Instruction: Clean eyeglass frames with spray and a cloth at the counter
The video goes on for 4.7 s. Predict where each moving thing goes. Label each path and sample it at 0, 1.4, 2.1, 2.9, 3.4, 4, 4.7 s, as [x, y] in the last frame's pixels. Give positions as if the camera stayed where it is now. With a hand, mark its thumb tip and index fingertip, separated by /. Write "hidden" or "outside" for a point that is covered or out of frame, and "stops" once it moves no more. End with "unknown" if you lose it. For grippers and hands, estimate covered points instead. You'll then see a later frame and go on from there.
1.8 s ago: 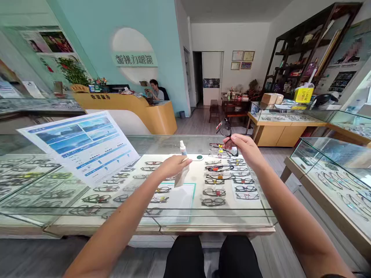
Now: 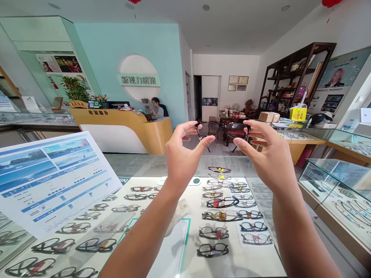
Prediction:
left hand: [216, 136]/[198, 123] [217, 137]/[196, 130] [218, 137]/[196, 129] [218, 139]/[197, 128] [216, 138]/[198, 127] [216, 137]/[196, 128] [212, 138]/[190, 122]
right hand: [236, 139]/[242, 123] [236, 139]/[236, 128] [234, 140]/[235, 131] [233, 141]/[237, 132] [233, 141]/[238, 131] [235, 139]/[241, 127] [245, 130]/[241, 127]

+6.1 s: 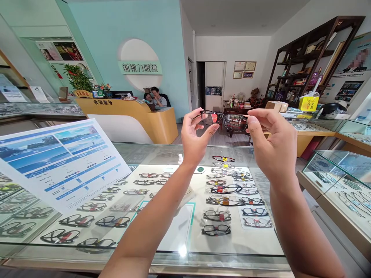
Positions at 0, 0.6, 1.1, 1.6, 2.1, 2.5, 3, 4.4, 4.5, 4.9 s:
black-framed eyeglasses with red tag: [224, 120] [225, 121] [224, 122] [227, 128] [229, 132] [231, 127] [225, 127] [224, 179] stops
clear-framed eyeglasses with red tag: [220, 171] [220, 171] [220, 171] [220, 171] [220, 171] [220, 171] [220, 171] [229, 170] stops
left hand: [219, 125]/[202, 110] [218, 125]/[205, 110] [219, 126]/[204, 109] [230, 134]/[218, 112] [231, 138]/[220, 114] [223, 126]/[219, 128] [230, 131]/[224, 136] [223, 175]/[223, 176] [224, 170]/[225, 171] [225, 169]/[226, 171]
right hand: [251, 118]/[247, 117] [248, 118]/[246, 116] [247, 120]/[244, 115] [236, 130]/[232, 131] [232, 132]/[230, 139] [236, 127]/[232, 129] [226, 135]/[221, 136] [233, 130]/[232, 139] stops

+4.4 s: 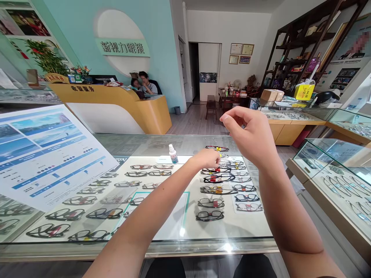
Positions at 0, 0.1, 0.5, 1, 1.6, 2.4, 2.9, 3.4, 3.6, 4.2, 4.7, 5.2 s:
clear-framed eyeglasses with red tag: [221, 160] [222, 160] [222, 159] [222, 116] [226, 108] [219, 107] [217, 110] [212, 109] [210, 114] [207, 108] [214, 107] [221, 108]
left hand: [216, 165]/[216, 166] [217, 160]/[218, 161] [218, 159]/[219, 161] [219, 119]/[217, 123] [226, 116]/[220, 118] [222, 111]/[217, 116] [219, 114]/[216, 117] [213, 113]/[209, 118] [210, 119]/[204, 122] [208, 111]/[203, 117] [216, 116]/[212, 119] [218, 120]/[214, 126]
right hand: [225, 117]/[223, 128] [225, 117]/[223, 128] [226, 117]/[224, 128] [232, 107]/[230, 113] [218, 119]/[222, 109] [219, 117]/[221, 120] [220, 119]/[223, 124] [232, 111]/[237, 117] [246, 102]/[249, 107] [221, 123]/[217, 118] [212, 128]/[212, 118] [211, 124]/[209, 126]

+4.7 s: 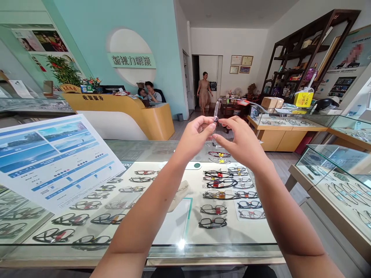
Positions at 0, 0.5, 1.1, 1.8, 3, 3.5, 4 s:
clear-framed eyeglasses with red tag: [217, 116] [223, 117] [215, 120] [216, 121] [203, 159] [205, 158] [206, 153]
left hand: [219, 124]/[215, 126] [220, 127]/[217, 133] [221, 131]/[216, 137] [222, 131]/[216, 137] [213, 175]/[208, 174] [212, 174]/[207, 172] [209, 165]/[209, 165]
right hand: [215, 134]/[215, 125] [215, 131]/[213, 132] [211, 140]/[214, 142] [212, 141]/[215, 143] [212, 184]/[210, 183] [211, 180]/[208, 177] [210, 172]/[210, 170]

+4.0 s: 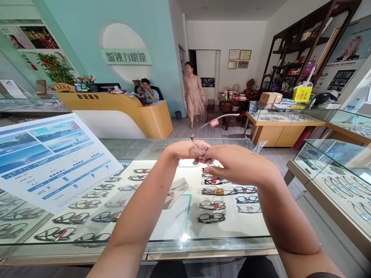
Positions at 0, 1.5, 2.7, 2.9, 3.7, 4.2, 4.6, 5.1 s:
clear-framed eyeglasses with red tag: [202, 150] [214, 136] [208, 157] [206, 157] [214, 151] [215, 150] [218, 148] [218, 148]
small white spray bottle: hidden [167, 153] [186, 165] [190, 165] [198, 170] [189, 156] [176, 153] [174, 157]
left hand: [205, 163]/[205, 163] [176, 147]/[167, 142] [176, 145]/[185, 172] [186, 149]/[189, 173] [201, 159]/[195, 180] [194, 154]/[192, 158] [181, 153]/[175, 152] [180, 158]/[174, 157]
right hand: [206, 169]/[205, 167] [212, 150]/[211, 152] [206, 163]/[200, 169] [204, 166]/[197, 173] [211, 158]/[203, 163] [212, 156]/[204, 160] [215, 154]/[207, 158] [216, 153]/[207, 157]

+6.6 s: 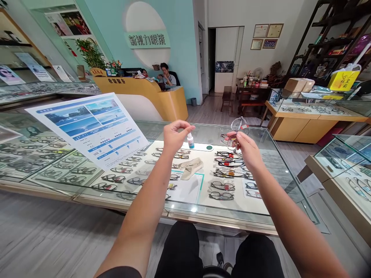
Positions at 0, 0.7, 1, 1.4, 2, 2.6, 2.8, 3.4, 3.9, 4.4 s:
clear-framed eyeglasses with red tag: [238, 130] [237, 131] [237, 130] [236, 131] [235, 132] [232, 132] [230, 134] [221, 138] [219, 142] [218, 140]
beige cleaning cloth: [191, 168] [191, 168] [191, 168] [192, 168] [195, 163] [205, 144] [208, 142] [212, 140] stops
left hand: [193, 126]/[189, 129] [193, 168]/[192, 161] [196, 169]/[193, 162] [194, 164]/[194, 162] [200, 154]/[197, 154] [205, 131]/[200, 137] [208, 131]/[202, 137] [213, 133]/[208, 140] [219, 138]/[211, 136] [215, 134]/[216, 144]
right hand: [236, 133]/[227, 136] [235, 134]/[226, 137] [234, 134]/[225, 137] [234, 135]/[225, 138] [233, 135]/[224, 138] [229, 138]/[221, 143] [225, 140]/[218, 146] [221, 145]/[213, 150] [219, 147]/[213, 155] [218, 148]/[213, 157]

